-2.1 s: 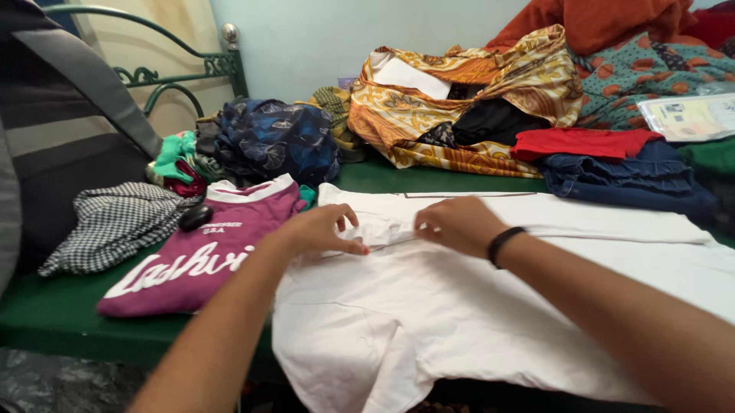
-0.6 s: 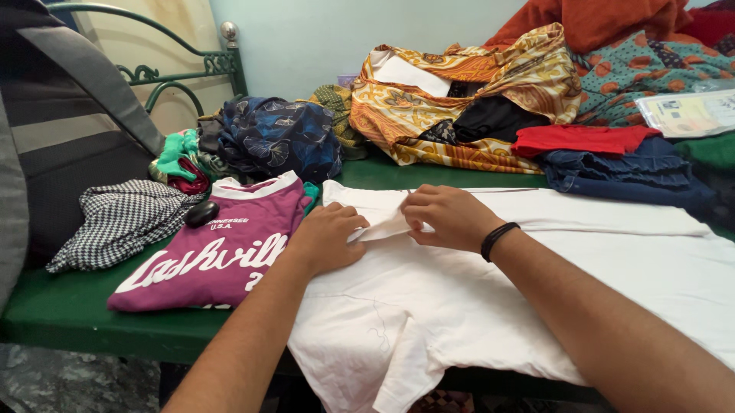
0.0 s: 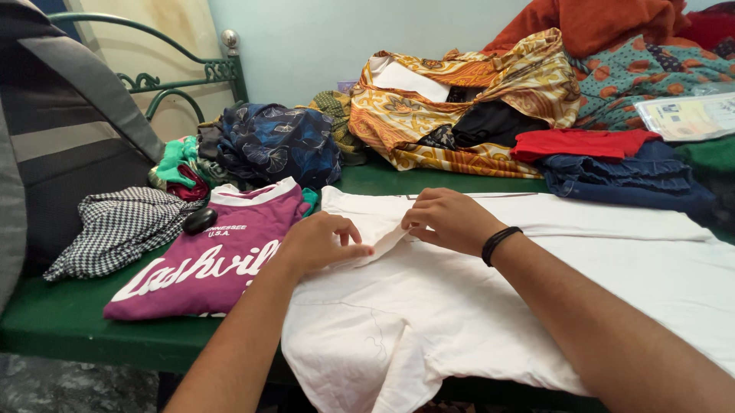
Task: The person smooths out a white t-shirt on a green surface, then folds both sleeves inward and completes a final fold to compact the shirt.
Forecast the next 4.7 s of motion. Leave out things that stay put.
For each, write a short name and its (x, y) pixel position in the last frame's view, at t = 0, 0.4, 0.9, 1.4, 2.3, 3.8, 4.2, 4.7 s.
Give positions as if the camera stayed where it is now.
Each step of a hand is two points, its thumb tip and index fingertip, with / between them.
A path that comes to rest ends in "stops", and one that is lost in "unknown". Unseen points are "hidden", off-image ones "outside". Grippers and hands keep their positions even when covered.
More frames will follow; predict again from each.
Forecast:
left hand: (365, 252)/(355, 242) (352, 246)/(349, 240) (331, 232)/(334, 216) (320, 225)/(332, 229) (342, 240)/(344, 225) (340, 238)/(347, 231) (340, 237)/(343, 227) (345, 236)/(336, 227)
right hand: (411, 232)/(409, 227) (409, 230)/(410, 225) (414, 226)/(401, 212) (413, 251)/(404, 245) (393, 258)/(382, 235) (384, 259)/(378, 231) (389, 263)/(386, 233) (459, 295)/(441, 252)

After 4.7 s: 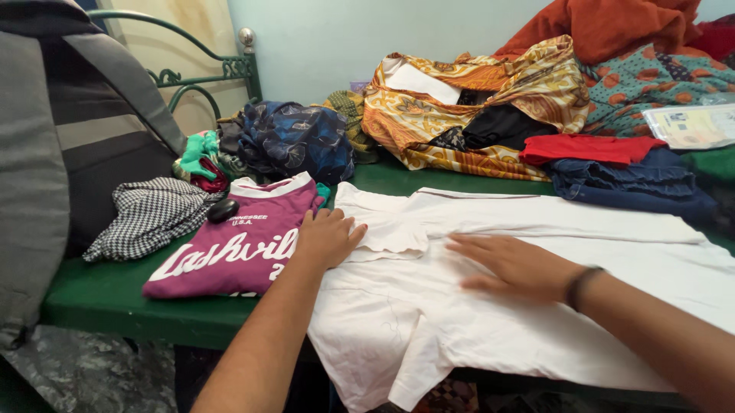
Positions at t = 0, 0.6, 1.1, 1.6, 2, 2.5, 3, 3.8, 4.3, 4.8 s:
white t-shirt: (508, 285) (547, 292) (551, 296) (547, 237) (521, 218) (510, 231) (509, 231) (510, 224) (502, 224) (500, 226)
left hand: (360, 230)/(351, 222) (349, 360)/(361, 313) (333, 347)/(356, 325) (320, 203)/(332, 191) (341, 152)/(350, 150) (351, 188)/(359, 186) (355, 204)/(359, 173) (365, 173)/(359, 176) (356, 159)/(350, 187) (394, 215)/(385, 200)
right hand: (468, 288)/(452, 248) outside/(717, 321) outside outside (695, 188)/(696, 182) (656, 221)/(659, 215) (670, 218)/(667, 208) (420, 219)/(416, 210) (436, 206)/(429, 209) (412, 238)/(397, 221)

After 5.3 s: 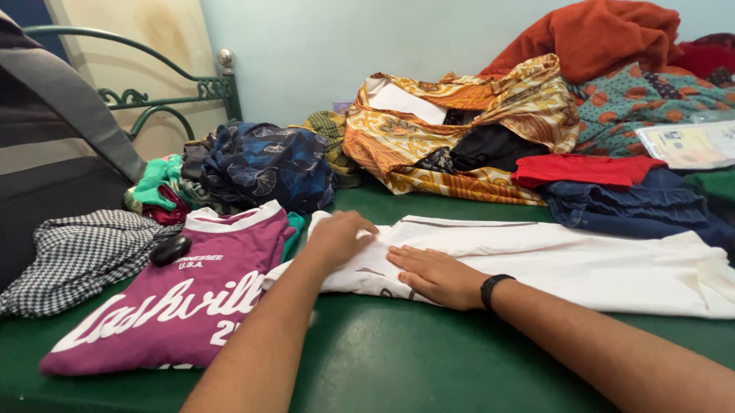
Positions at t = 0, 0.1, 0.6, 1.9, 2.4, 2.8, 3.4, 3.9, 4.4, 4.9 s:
left hand: (367, 242)/(369, 233) (382, 249)/(381, 243) (368, 229)/(365, 230) (284, 187)/(282, 192) (292, 194)/(279, 200) (280, 187)/(277, 195) (105, 204)/(140, 197) (194, 151)/(203, 152) (390, 252)/(372, 235) (379, 256)/(359, 236)
right hand: (404, 278)/(389, 256) (405, 278)/(390, 255) (406, 278)/(392, 257) (409, 279)/(395, 257) (409, 279)/(395, 258) (409, 278)/(395, 258) (408, 279)/(394, 258) (407, 276)/(396, 255) (431, 261)/(433, 245) (577, 259)/(596, 236)

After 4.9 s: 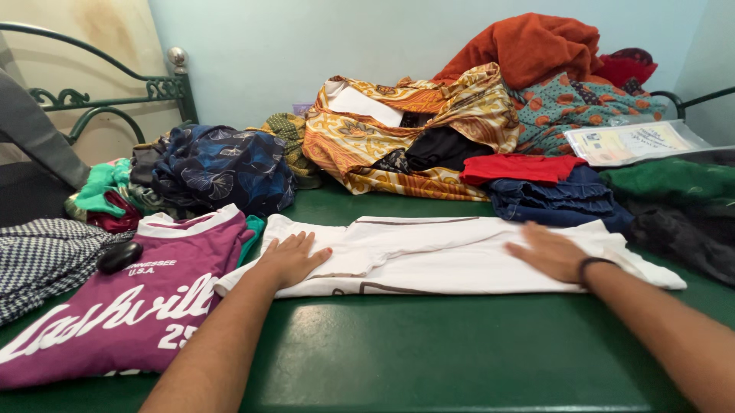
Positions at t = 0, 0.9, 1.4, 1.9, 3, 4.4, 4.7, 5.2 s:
white t-shirt: (448, 256) (434, 263) (426, 259) (425, 262) (426, 259) (430, 260) (430, 260) (449, 277)
left hand: (328, 252)/(310, 234) (315, 261)/(300, 242) (314, 261)/(300, 242) (314, 259)/(301, 242) (315, 258)/(303, 242) (330, 245)/(315, 223) (347, 258)/(329, 235) (350, 250)/(320, 261)
right hand: (508, 247)/(525, 225) (632, 291)/(662, 306) (637, 239)/(639, 246) (623, 268)/(619, 259) (639, 260)/(626, 248) (576, 238)/(578, 232) (467, 254)/(467, 227) (530, 286)/(530, 254)

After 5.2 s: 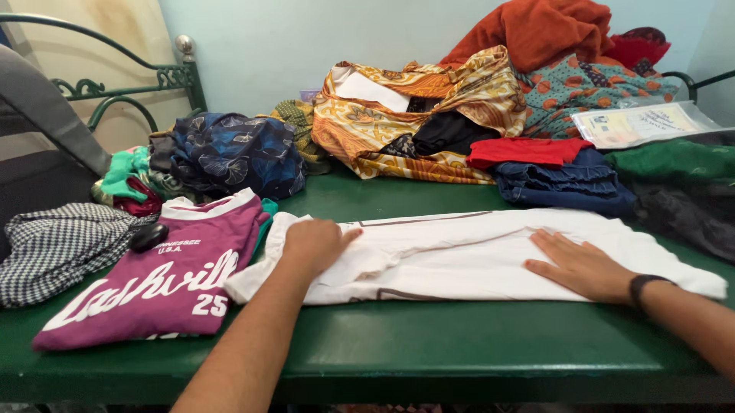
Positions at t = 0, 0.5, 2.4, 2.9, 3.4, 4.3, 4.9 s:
white t-shirt: (454, 259) (469, 266) (457, 264) stops
left hand: (359, 233)/(331, 244) (354, 245)/(340, 228) outside unknown
right hand: (533, 267)/(534, 237) (406, 246)/(409, 225) (478, 241)/(483, 221) (478, 240)/(483, 221) (479, 239)/(484, 220) (561, 235)/(565, 221) (525, 232)/(510, 210)

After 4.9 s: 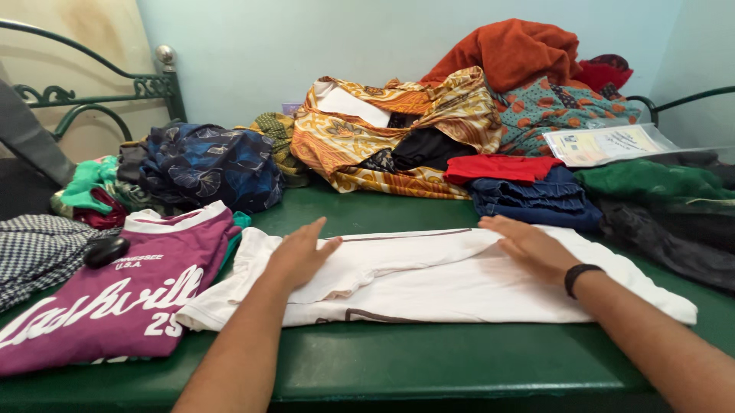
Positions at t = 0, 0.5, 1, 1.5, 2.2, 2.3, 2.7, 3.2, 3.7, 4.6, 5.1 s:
left hand: (338, 242)/(320, 220) (336, 256)/(323, 240) (324, 254)/(307, 239) (337, 250)/(328, 240) (338, 257)/(312, 240) (334, 256)/(307, 240) (325, 253)/(288, 240) (304, 248)/(258, 235) (299, 249)/(254, 241) (267, 247)/(264, 242) (245, 236)/(246, 234)
right hand: (501, 245)/(486, 222) (489, 258)/(486, 239) (528, 245)/(539, 234) (496, 255)/(493, 240) (507, 254)/(512, 235) (511, 253)/(518, 235) (533, 245)/(553, 243) (555, 243)/(587, 245) (561, 245)/(585, 243) (567, 240)/(592, 231) (406, 290)/(394, 267)

